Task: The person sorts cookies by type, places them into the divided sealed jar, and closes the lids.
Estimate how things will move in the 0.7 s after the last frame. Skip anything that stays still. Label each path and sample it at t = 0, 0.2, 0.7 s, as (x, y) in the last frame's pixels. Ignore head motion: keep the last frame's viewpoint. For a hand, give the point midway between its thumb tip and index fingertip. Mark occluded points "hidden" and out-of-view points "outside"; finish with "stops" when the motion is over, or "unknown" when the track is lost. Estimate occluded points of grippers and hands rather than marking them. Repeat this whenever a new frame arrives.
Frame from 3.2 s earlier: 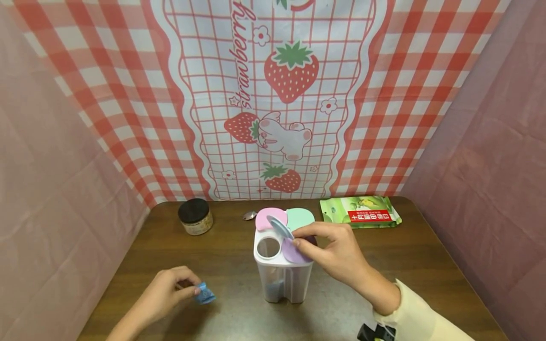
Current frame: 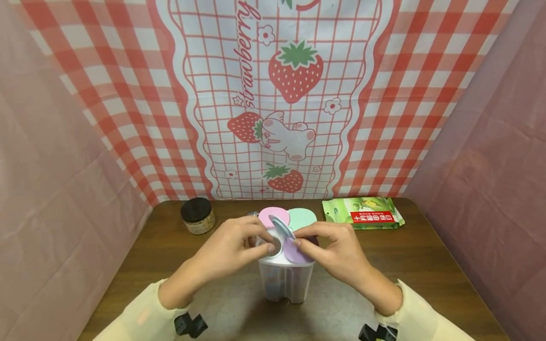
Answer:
left hand: (273, 246) (270, 227) unknown

